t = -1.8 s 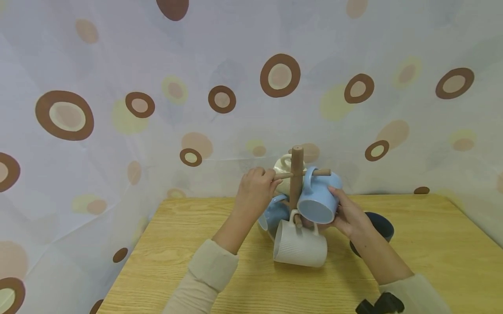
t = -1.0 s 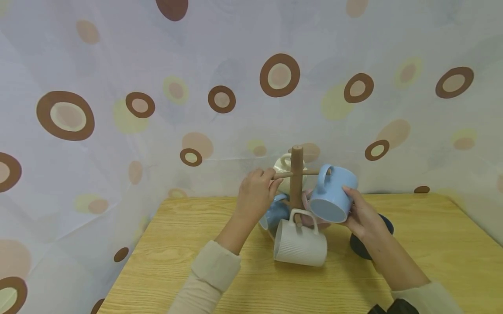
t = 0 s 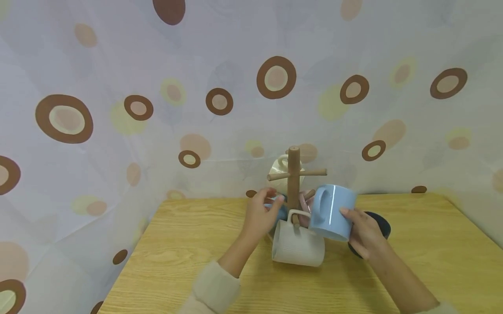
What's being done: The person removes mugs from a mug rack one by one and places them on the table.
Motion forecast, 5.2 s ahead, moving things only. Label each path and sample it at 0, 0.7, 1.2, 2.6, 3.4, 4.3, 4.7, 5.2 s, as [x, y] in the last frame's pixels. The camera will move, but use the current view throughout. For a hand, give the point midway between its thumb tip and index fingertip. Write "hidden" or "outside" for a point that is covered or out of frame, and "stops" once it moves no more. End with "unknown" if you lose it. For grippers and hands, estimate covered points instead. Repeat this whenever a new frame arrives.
light blue mug with white inside: [331, 207] [323, 218] [322, 224] [312, 231] [289, 229] [255, 227] [243, 227] [230, 230]
left hand: [285, 192] [310, 203] [311, 208] [312, 239] [293, 240] [260, 240] [249, 238] [238, 239]

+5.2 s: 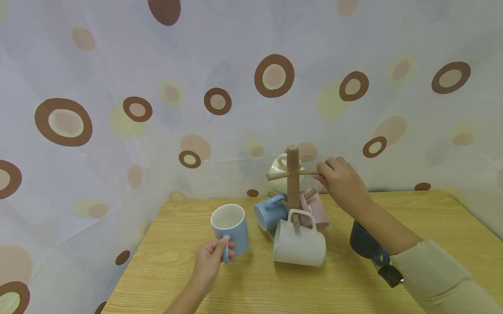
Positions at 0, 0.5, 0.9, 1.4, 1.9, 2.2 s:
light blue mug with white inside: [230, 229] [223, 233] [221, 235] [221, 237] stops
left hand: [238, 239] [232, 241] [230, 242] [229, 243] [229, 245] [228, 248]

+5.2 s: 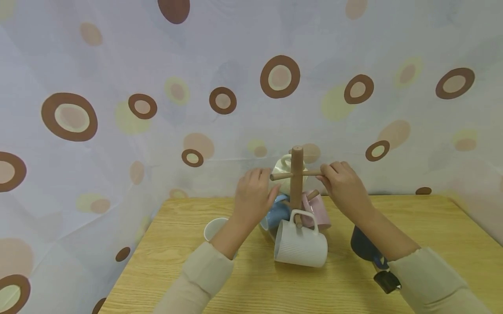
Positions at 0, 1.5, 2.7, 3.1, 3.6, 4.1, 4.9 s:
left hand: [280, 177] [283, 178] [282, 175] [279, 172] [277, 169] stops
right hand: [323, 174] [324, 174] [324, 180] [321, 181] [316, 183] [312, 182] [303, 180]

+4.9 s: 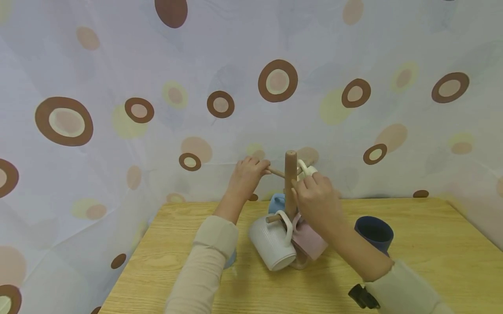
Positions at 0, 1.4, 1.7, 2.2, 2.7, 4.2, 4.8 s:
cream mug: [308, 176] [308, 176] [308, 176] [308, 176] [308, 176] [313, 190] [312, 190]
wooden mug rack: [291, 197] [290, 186] [290, 193] [291, 176] stops
left hand: [275, 169] [277, 168] [277, 166] [272, 172] [282, 183] [297, 188] [295, 188]
right hand: [301, 184] [299, 188] [299, 190] [321, 185] [332, 180] [315, 181] [315, 181]

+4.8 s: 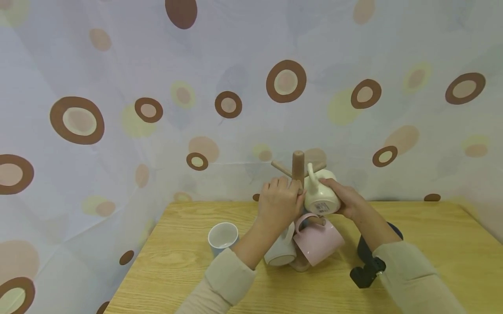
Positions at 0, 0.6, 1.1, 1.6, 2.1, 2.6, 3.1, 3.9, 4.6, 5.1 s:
cream mug: [321, 192] [324, 190] [330, 187] [341, 188] [348, 194] [350, 206] [349, 221] [347, 231] [347, 233] [348, 237]
left hand: [303, 189] [302, 190] [301, 190] [303, 189] [303, 190] [302, 190] [305, 191] [306, 207] [328, 228] [335, 237]
right hand: [322, 183] [327, 181] [337, 179] [346, 181] [356, 186] [358, 196] [355, 208] [352, 216] [353, 218] [351, 223]

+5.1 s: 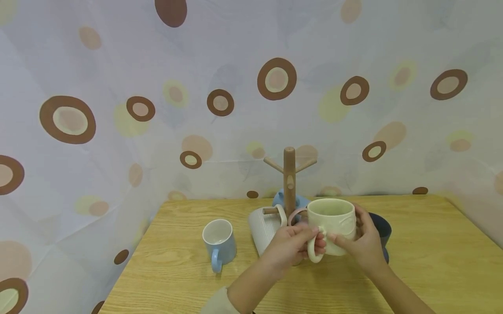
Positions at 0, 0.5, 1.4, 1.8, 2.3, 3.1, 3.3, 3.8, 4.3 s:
cream mug: [331, 226] [326, 229] [311, 236] [304, 239] [290, 240] [265, 240] [260, 239] [241, 233] [225, 231]
left hand: [325, 230] [322, 235] [316, 249] [311, 253] [297, 256] [273, 258] [267, 257] [251, 251] [235, 248]
right hand: [341, 216] [336, 220] [321, 228] [317, 231] [326, 216] [318, 213] stops

